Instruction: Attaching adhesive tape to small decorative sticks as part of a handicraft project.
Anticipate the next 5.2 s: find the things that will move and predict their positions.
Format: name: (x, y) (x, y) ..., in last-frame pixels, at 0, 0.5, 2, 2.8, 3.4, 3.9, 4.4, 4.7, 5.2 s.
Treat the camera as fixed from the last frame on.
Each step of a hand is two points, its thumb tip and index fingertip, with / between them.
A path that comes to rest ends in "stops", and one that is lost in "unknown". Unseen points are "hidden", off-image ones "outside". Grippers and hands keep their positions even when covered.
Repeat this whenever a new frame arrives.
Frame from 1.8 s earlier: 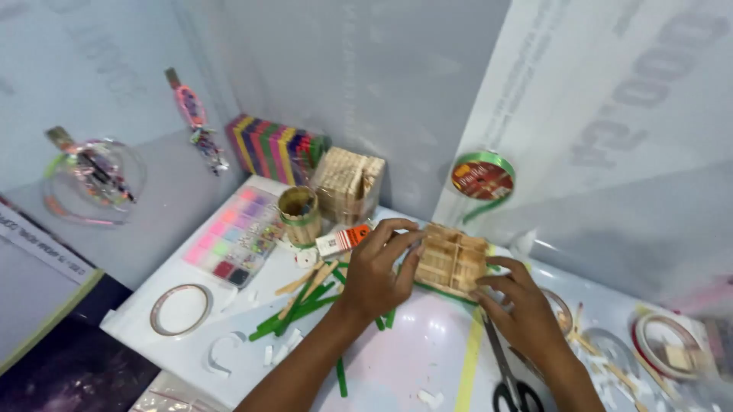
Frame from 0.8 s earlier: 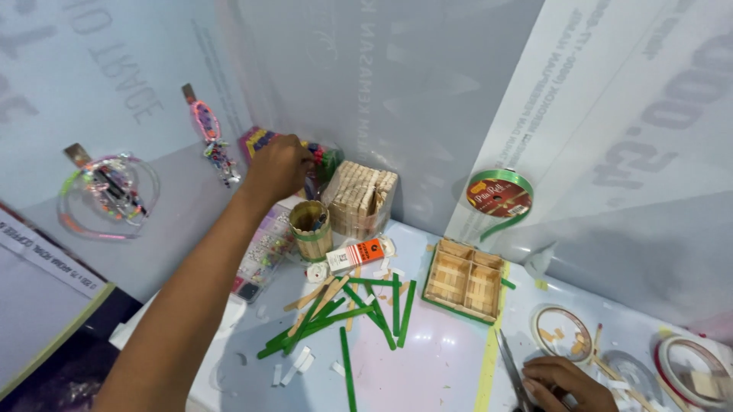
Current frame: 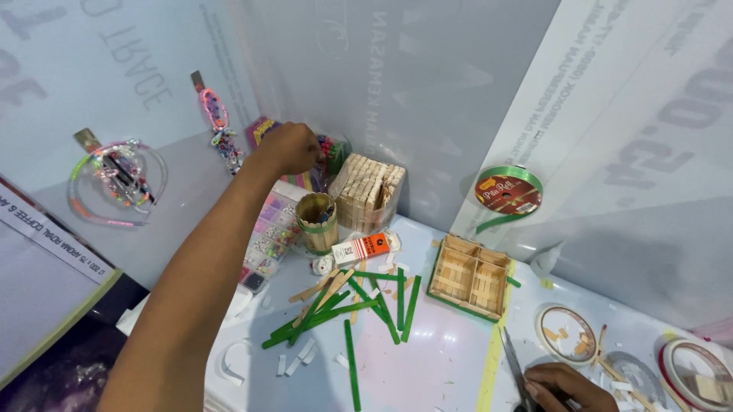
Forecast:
dark purple craft stick: hidden hidden hidden hidden hidden (316, 104) (581, 319) (556, 342) (571, 337)
black-handled scissors: (517, 372) (517, 372) (524, 393) (530, 388) (523, 365) stops
left hand: (315, 156)/(313, 165) (303, 150)/(312, 154) (303, 156)/(305, 153) (303, 159)/(299, 166) (294, 134)/(288, 134) (298, 67)/(297, 67) (516, 270)/(502, 272) (518, 314)/(516, 297) (502, 312)/(508, 294)
right hand: (527, 387)/(520, 380) (524, 388)/(516, 378) (527, 387)/(519, 384) (524, 388)/(536, 398) (519, 356)/(527, 348) (524, 331)/(531, 325) (530, 325)/(538, 286) (550, 352)/(530, 350) (561, 353)/(568, 330)

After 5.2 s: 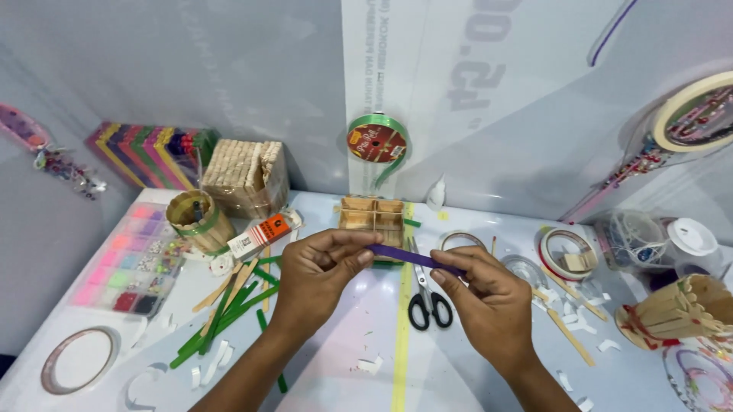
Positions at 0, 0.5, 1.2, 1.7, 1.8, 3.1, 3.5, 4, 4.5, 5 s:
dark purple craft stick: (417, 259) (404, 262) (407, 270) (386, 277) (385, 274) (292, 298) (285, 303) stops
purple craft stick: hidden hidden hidden hidden hidden (86, 83) (282, 177) (310, 259) (271, 324) (271, 324)
left hand: (373, 255)/(376, 237) (385, 260)/(379, 236) (388, 262)/(385, 242) (122, 108)/(126, 94) (135, 123)/(143, 111) (9, 62)/(17, 57) (232, 147)/(225, 147) (158, 121)/(173, 130) (168, 150)/(185, 142) (155, 151)/(168, 152)
right hand: (434, 275)/(436, 253) (427, 284)/(421, 269) (422, 295)/(418, 280) (406, 292)/(405, 291) (404, 289)/(403, 290) (305, 302)/(301, 285) (363, 245)/(358, 227) (350, 280)/(346, 286) (346, 308)/(347, 307) (354, 307)/(351, 308)

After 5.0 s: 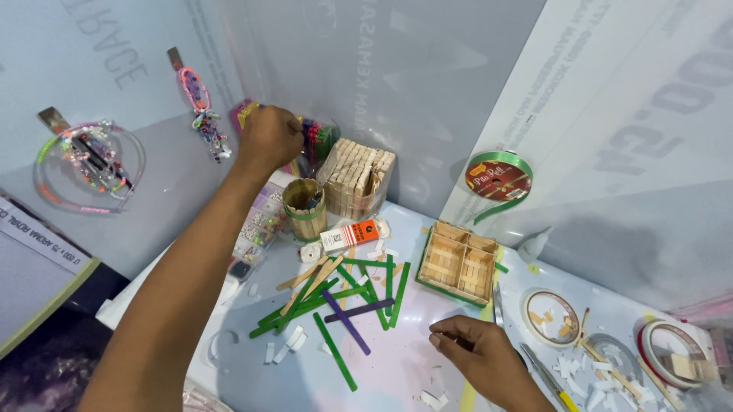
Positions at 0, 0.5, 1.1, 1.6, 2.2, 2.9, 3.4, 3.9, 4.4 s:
purple craft stick: hidden (302, 62) (464, 248) (459, 265) (434, 275) (386, 300) (355, 316) stops
purple craft stick: hidden (306, 63) (489, 257) (482, 271) (454, 268) (477, 310) (501, 340) (486, 331) (484, 332)
left hand: (287, 136)/(296, 140) (258, 27)/(263, 23) (444, 219)/(443, 217) (460, 253)/(462, 236) (442, 257)/(441, 243) (419, 307)/(423, 277) (490, 328)/(488, 328) (476, 319)/(472, 321) (473, 322)/(470, 319)
right hand: (434, 337)/(428, 336) (439, 325)/(433, 323) (486, 284)/(494, 266) (482, 304)/(474, 290) (459, 305)/(442, 303) (479, 351)/(473, 346) (613, 340)/(603, 339) (669, 343)/(675, 349) (693, 325)/(715, 321)

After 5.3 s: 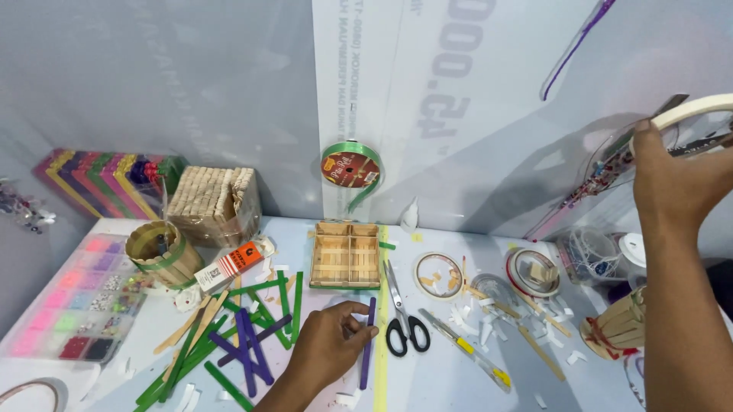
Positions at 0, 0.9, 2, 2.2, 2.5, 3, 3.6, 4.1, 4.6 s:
purple craft stick: (368, 342) (355, 353) stops
cream masking tape roll: (691, 128) (398, 309) (407, 323) (406, 338) (394, 323) (411, 340) stops
left hand: (376, 330)/(369, 313) (376, 322)/(381, 316) (385, 325)/(384, 291) (388, 335)/(395, 316) (369, 313)/(378, 303) (390, 334)/(402, 317) (391, 336)/(385, 311) (382, 332)/(385, 322) (381, 330)/(385, 320)
right hand: (650, 116)/(730, 114) (414, 323)/(436, 273) (423, 337)/(423, 311) (404, 349)/(405, 320) (415, 345)/(415, 315) (401, 346)/(403, 320) (411, 346)/(410, 319) (409, 355)/(405, 327) (408, 350)/(404, 327)

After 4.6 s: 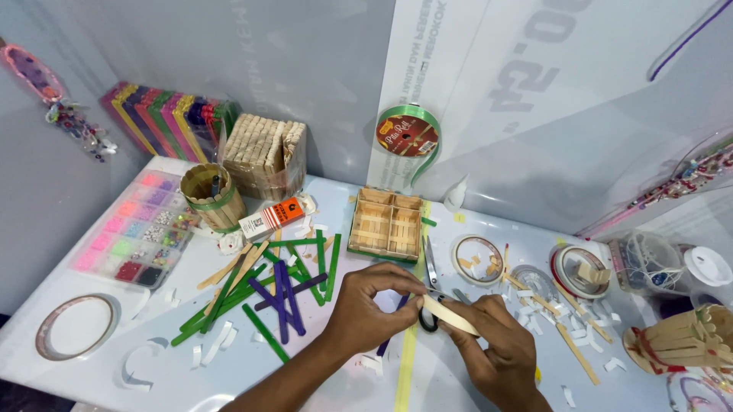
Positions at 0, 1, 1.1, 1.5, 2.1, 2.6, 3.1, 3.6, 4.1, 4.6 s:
cream masking tape roll: (447, 314) (442, 311) (440, 309) (426, 297) (448, 299) (433, 320) (427, 315) (432, 329) (436, 338) (436, 334)
left hand: (422, 299)/(428, 290) (435, 321)/(438, 296) (432, 318)/(438, 300) (434, 316)/(436, 301) (431, 321)/(423, 275) (427, 323)/(435, 308) (424, 314)/(435, 303) (429, 315)/(439, 310) stops
right hand: (446, 324)/(445, 301) (455, 322)/(451, 296) (453, 322)/(449, 293) (451, 316)/(472, 281) (457, 328)/(467, 299) (443, 341)/(457, 331) (443, 333)/(449, 330) (443, 335)/(447, 314) (437, 336)/(438, 318) (438, 341)/(469, 314)

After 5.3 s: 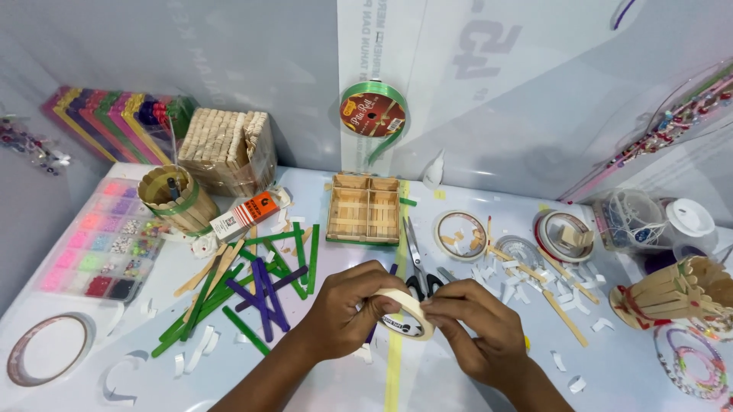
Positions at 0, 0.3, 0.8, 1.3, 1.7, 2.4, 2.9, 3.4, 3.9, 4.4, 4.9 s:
cream masking tape roll: (402, 314) (399, 315) (404, 324) (399, 323) (399, 322) (396, 317) (395, 318) (393, 323) (402, 307) (420, 276) (440, 298)
left hand: (395, 299)/(411, 294) (396, 293)/(408, 290) (404, 296)/(413, 297) (399, 290)/(409, 292) (398, 290)/(409, 293) (394, 282)/(404, 286) (398, 289)/(405, 289) (402, 292)/(405, 297) (399, 284)/(405, 282) (432, 316)/(425, 300) (419, 298)/(416, 276)
right hand: (435, 316)/(424, 304) (435, 311)/(424, 305) (435, 308)/(424, 301) (433, 310)/(425, 306) (436, 308)/(425, 296) (432, 310)/(427, 298) (427, 313)/(421, 300) (425, 313)/(428, 312) (441, 305)/(440, 302) (428, 301)/(426, 300) (428, 308)/(428, 300)

